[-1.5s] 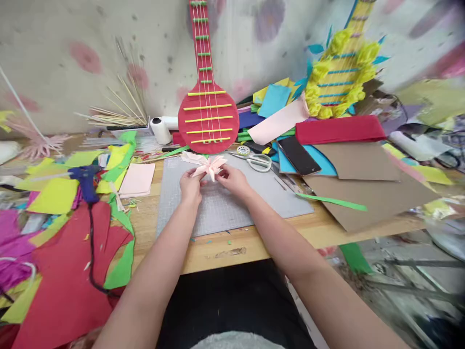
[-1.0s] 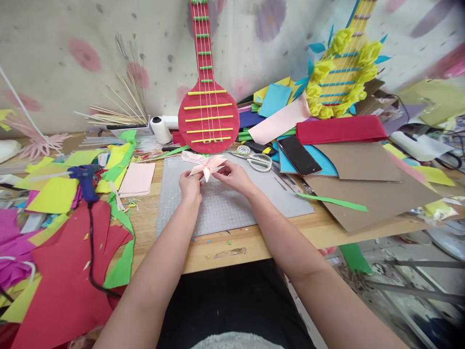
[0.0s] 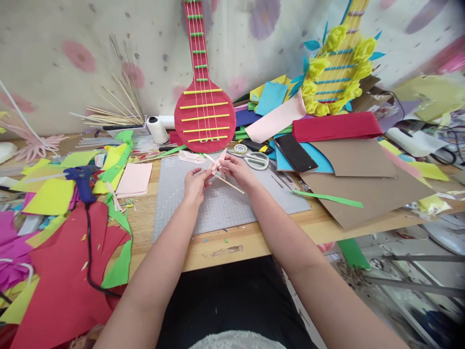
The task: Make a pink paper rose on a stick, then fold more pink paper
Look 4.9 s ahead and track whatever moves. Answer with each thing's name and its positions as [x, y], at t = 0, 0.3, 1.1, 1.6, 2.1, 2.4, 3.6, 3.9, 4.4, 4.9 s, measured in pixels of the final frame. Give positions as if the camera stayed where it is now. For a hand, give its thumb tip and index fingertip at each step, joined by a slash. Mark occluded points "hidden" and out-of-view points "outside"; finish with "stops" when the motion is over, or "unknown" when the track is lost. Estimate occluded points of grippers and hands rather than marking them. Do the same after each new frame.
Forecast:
pink paper flower: [215, 166] [213, 165] [202, 162] [204, 165] [203, 169] stops
thin wooden stick: [229, 184] [228, 183] [215, 172] [211, 170] [212, 172] [212, 173] [212, 173] [211, 172] stops
left hand: [211, 170]/[200, 169] [209, 169]/[196, 171] [198, 164]/[187, 172] [201, 169]/[187, 167] [203, 171]/[198, 165] [202, 172]/[195, 166] [202, 171]/[190, 167] stops
right hand: [220, 161]/[219, 161] [219, 160]/[222, 155] [209, 173]/[219, 176] [213, 170]/[219, 179] [214, 168]/[217, 179] [213, 170]/[216, 182] [215, 171]/[215, 176] [216, 169]/[216, 178] [212, 171]/[214, 177] [211, 172]/[210, 181]

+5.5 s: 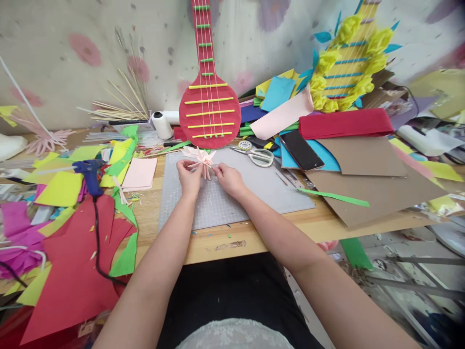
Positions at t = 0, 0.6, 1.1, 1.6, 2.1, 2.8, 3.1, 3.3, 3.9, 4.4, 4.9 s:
left hand: [202, 165]/[190, 162] [200, 167]/[191, 160] [200, 164]/[195, 165] [200, 166]/[196, 167] [202, 159]/[191, 165] [205, 167]/[197, 166] [205, 166]/[198, 165] [206, 165]/[200, 165] [204, 167]/[203, 167] [205, 163]/[201, 166] [204, 162]/[199, 166]

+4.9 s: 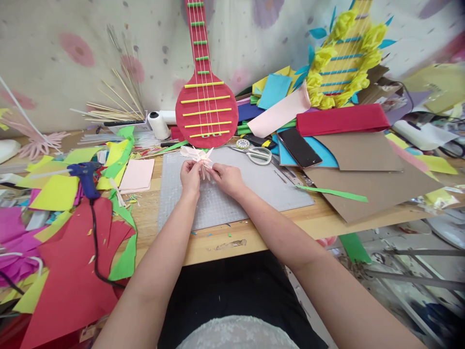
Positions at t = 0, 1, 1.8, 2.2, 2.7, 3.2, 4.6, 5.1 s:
pink paper flower: [204, 163] [206, 164] [202, 163] [192, 160] [208, 163] [216, 161] [210, 163] [214, 162]
thin wooden stick: hidden [211, 170] [210, 172] [214, 170] [218, 165] [222, 164] [213, 164] [212, 158]
left hand: [201, 162]/[197, 166] [202, 166]/[203, 166] [199, 165]/[199, 167] [187, 163]/[189, 163] [204, 166]/[203, 161] [214, 170]/[209, 162] [208, 166]/[200, 158] [210, 169]/[213, 160]
right hand: [208, 170]/[212, 174] [210, 170]/[211, 175] [208, 175]/[213, 177] [215, 174]/[220, 175] [214, 170]/[220, 171] [220, 167]/[222, 169] [216, 168]/[212, 164] [214, 167]/[214, 162]

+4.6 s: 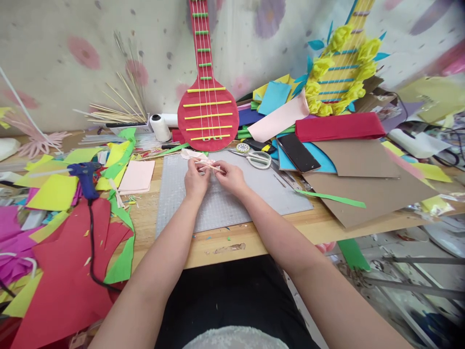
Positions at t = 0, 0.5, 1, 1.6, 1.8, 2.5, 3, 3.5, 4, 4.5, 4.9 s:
left hand: [209, 169]/[201, 161] [210, 171]/[213, 162] [210, 173]/[214, 163] [211, 172]/[214, 164] [210, 173]/[215, 164] [209, 172]/[215, 166] [207, 175]/[215, 170] [204, 175]/[210, 166] stops
right hand: [216, 171]/[212, 166] [214, 170]/[214, 165] [216, 170]/[214, 165] [217, 170]/[215, 167] [217, 170]/[214, 167] [217, 171]/[214, 168] [219, 172]/[216, 172] [217, 175]/[214, 174] [215, 174]/[213, 175] [215, 175]/[214, 178] [217, 166]/[218, 167]

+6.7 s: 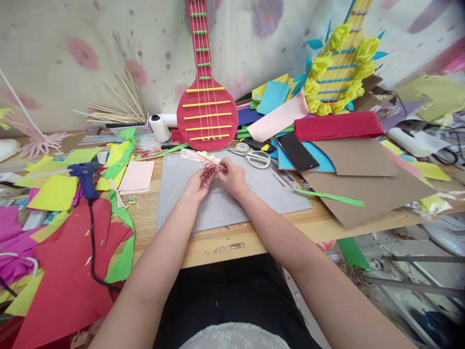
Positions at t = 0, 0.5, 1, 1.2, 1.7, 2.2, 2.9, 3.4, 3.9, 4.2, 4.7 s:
thin wooden stick: [211, 161] [213, 159] [212, 161] [213, 159] [217, 156] [215, 168] hidden hidden [227, 182] [227, 181] hidden
right hand: [217, 168]/[217, 167] [220, 166]/[221, 165] [216, 169]/[218, 169] [218, 168]/[219, 167] [218, 165]/[223, 163] [214, 169]/[217, 171] [217, 171]/[220, 183] [215, 168]/[215, 160] [219, 165]/[218, 161] [216, 167]/[218, 157] [215, 168]/[223, 150]

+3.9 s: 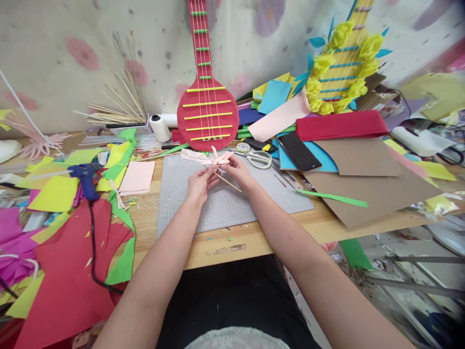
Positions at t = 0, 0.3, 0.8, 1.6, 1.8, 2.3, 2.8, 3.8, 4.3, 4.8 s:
pink paper flower: [217, 160] [215, 161] [218, 162] [215, 167] [212, 167] [208, 163] [208, 162] [210, 166] [209, 168] [212, 174]
thin wooden stick: [228, 182] [228, 182] hidden hidden hidden [216, 171] [216, 171] [218, 169] [216, 170] [213, 171]
left hand: [214, 169]/[214, 168] [212, 168]/[211, 167] [212, 168]/[212, 167] [210, 168]/[210, 167] [207, 168]/[207, 167] [204, 167]/[204, 167] [207, 166]/[208, 165] [206, 167]/[206, 169] [205, 170]/[204, 170] [208, 172]/[205, 167]
right hand: [220, 165]/[219, 161] [217, 168]/[219, 157] [216, 168]/[224, 150] [214, 175]/[220, 150] [213, 178]/[223, 156] [213, 173]/[225, 176] [213, 172]/[225, 179] [216, 167]/[221, 176] [215, 167]/[219, 180] [215, 172]/[222, 175]

